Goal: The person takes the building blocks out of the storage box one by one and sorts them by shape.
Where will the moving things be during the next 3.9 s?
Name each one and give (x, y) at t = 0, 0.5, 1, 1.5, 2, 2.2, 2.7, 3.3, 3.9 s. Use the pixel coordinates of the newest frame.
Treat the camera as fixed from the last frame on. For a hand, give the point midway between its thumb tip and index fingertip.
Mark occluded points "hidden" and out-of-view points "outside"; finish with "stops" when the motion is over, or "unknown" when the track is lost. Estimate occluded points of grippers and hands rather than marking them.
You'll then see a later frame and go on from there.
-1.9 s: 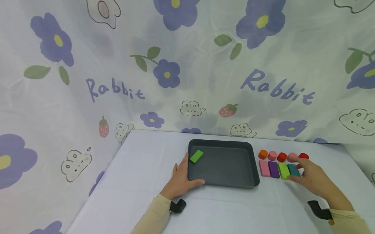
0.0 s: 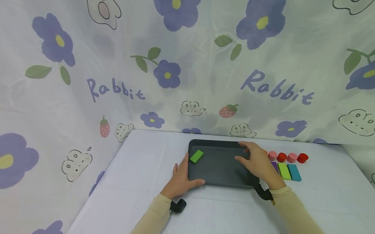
right hand: (232, 151) (221, 144) (208, 142) (198, 146) (192, 151) (191, 152) (189, 156) stops

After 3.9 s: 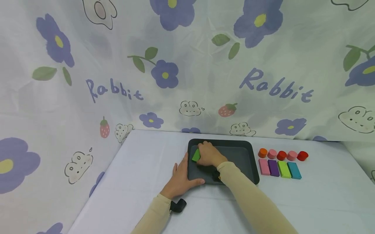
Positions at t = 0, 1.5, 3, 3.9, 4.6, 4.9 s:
green rectangular block: (197, 155) (227, 154) (274, 162) (293, 168) (304, 170) (306, 170)
right hand: (191, 156) (222, 156) (269, 164) (289, 172) (301, 173) (303, 173)

